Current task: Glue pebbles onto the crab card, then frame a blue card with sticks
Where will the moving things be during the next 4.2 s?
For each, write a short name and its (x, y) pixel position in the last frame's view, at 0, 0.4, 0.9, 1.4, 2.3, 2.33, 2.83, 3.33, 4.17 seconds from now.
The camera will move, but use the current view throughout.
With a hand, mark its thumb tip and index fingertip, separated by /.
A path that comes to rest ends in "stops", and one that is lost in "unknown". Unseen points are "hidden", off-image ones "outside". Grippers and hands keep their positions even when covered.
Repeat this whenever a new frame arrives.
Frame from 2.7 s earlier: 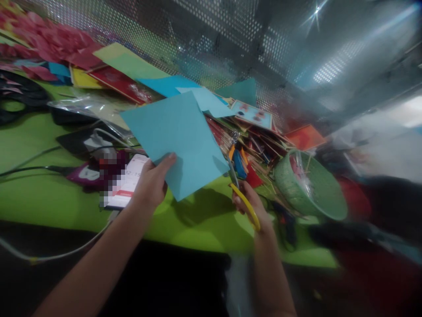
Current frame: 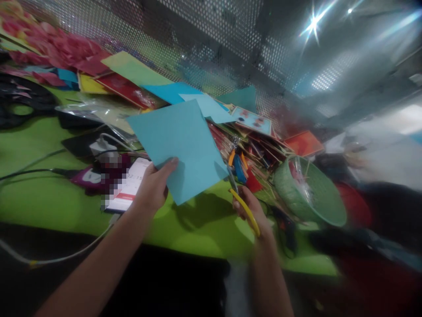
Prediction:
light blue card: (181, 150) (180, 150) (180, 150) (181, 153) (203, 175) (205, 177) (205, 220) (218, 217) (207, 214)
yellow-handled scissors: (239, 198) (238, 198) (239, 199) (239, 198) (260, 187) (262, 186) (254, 176) (254, 178) (255, 181)
left hand: (178, 159)/(172, 157) (179, 158)/(174, 157) (179, 158)/(173, 155) (179, 160)/(175, 156) (197, 176)/(191, 173) (199, 178)/(193, 175) (204, 210)/(210, 197) (213, 199)/(225, 182) (217, 231)/(224, 216)
right hand: (231, 202)/(231, 193) (230, 202)/(231, 193) (230, 203)/(231, 193) (229, 203)/(232, 193) (258, 185)/(262, 173) (260, 184)/(263, 172) (256, 176)/(256, 163) (233, 170)/(229, 160) (175, 199)/(167, 192)

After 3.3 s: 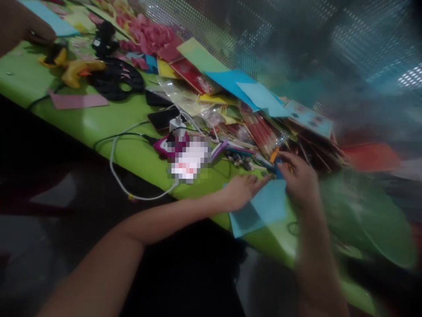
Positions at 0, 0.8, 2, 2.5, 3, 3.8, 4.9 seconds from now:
light blue card: (258, 206) (252, 203) stops
thin wooden stick: hidden hidden (245, 163) (247, 164) (239, 164) (247, 183) (252, 182)
left hand: (251, 190)/(266, 177) (251, 218)/(259, 208) (232, 209)/(242, 199) (231, 210)/(242, 199) (230, 211)/(239, 202) (228, 200)/(236, 188) (232, 195)/(242, 177)
right hand: (279, 166)/(277, 155) (227, 179)/(220, 171) (261, 168)/(259, 167) (264, 167)/(262, 166) (262, 169)/(260, 169) (269, 192)/(265, 192) (286, 198)/(280, 197)

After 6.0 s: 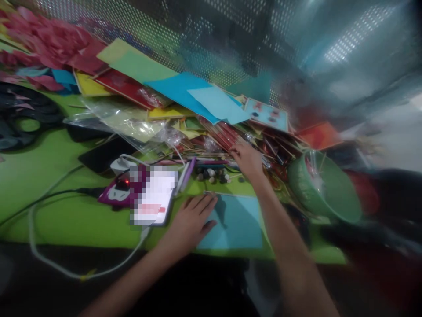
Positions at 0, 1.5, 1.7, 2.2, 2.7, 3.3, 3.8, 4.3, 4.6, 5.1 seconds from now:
thin wooden stick: hidden hidden hidden hidden (264, 203) (284, 217) (321, 210) (235, 145) (249, 166) (252, 227)
red-tinted wooden stick: hidden hidden hidden hidden (246, 202) (252, 219) (190, 252) (201, 228) (208, 214) (219, 190)
left hand: (214, 218)/(217, 199) (212, 217)/(217, 200) (211, 217)/(217, 200) (211, 216)/(217, 199) (235, 204)/(239, 184) (251, 226)/(245, 235) (183, 271)/(181, 275) unknown
right hand: (233, 152)/(229, 151) (241, 162)/(242, 161) (242, 161)/(242, 160) (244, 162)/(244, 162) (283, 204)/(282, 203) (258, 227)/(253, 226) (361, 209)/(339, 206) (233, 148)/(235, 156) (241, 150)/(238, 151) (246, 230)/(249, 238)

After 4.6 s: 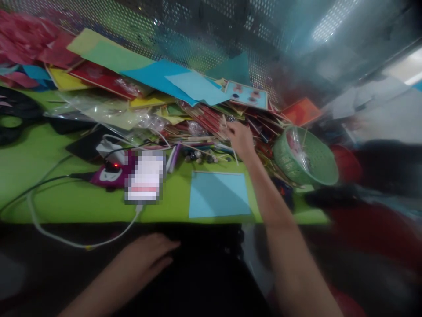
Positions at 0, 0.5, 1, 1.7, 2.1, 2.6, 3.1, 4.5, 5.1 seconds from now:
thin wooden stick: (231, 144) (238, 193) (251, 199) (251, 201) (251, 200) (253, 202) (252, 200) stops
red-tinted wooden stick: (195, 189) (202, 166) stops
left hand: (169, 256)/(180, 244) (235, 186)/(233, 186) (240, 180)/(238, 181) (234, 195)/(235, 180) stops
right hand: (222, 130)/(220, 131) (230, 196)/(234, 204) (247, 208)/(246, 198) (248, 204)/(246, 196) (248, 203)/(245, 194) (249, 203)/(244, 194) (247, 202)/(243, 193) stops

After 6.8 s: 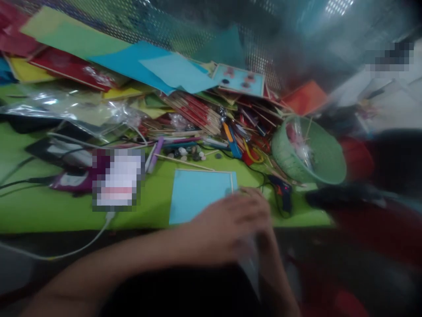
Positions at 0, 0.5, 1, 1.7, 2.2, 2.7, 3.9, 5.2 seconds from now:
thin wooden stick: (233, 194) (234, 205) stops
pink pen: hidden hidden hidden (188, 138) (208, 160) (250, 176) (286, 182) (273, 188)
right hand: (242, 199)/(239, 190) (242, 202)/(239, 194) (224, 155)/(216, 148) (201, 141)/(195, 138) (215, 161)/(212, 156) (248, 172)/(239, 176) (290, 178)/(284, 179) (276, 183)/(269, 185)

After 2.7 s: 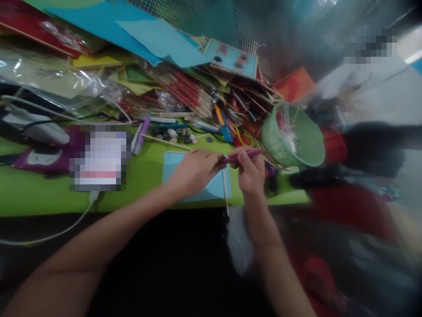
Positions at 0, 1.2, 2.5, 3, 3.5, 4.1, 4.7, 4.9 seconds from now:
pink pen: (241, 156) (274, 162) (261, 170) (260, 169) (260, 170) (258, 167) (243, 157) (243, 156)
left hand: (224, 164)/(219, 165) (211, 172)/(213, 173) (207, 177)/(221, 169) (206, 177)/(221, 170) (207, 177)/(222, 170) stops
right hand: (240, 150)/(231, 156) (277, 158)/(272, 160) (264, 165)/(258, 168) (262, 166)/(258, 167) (263, 166)/(257, 168) (259, 163)/(253, 164) (238, 154)/(237, 156) (237, 154)/(237, 156)

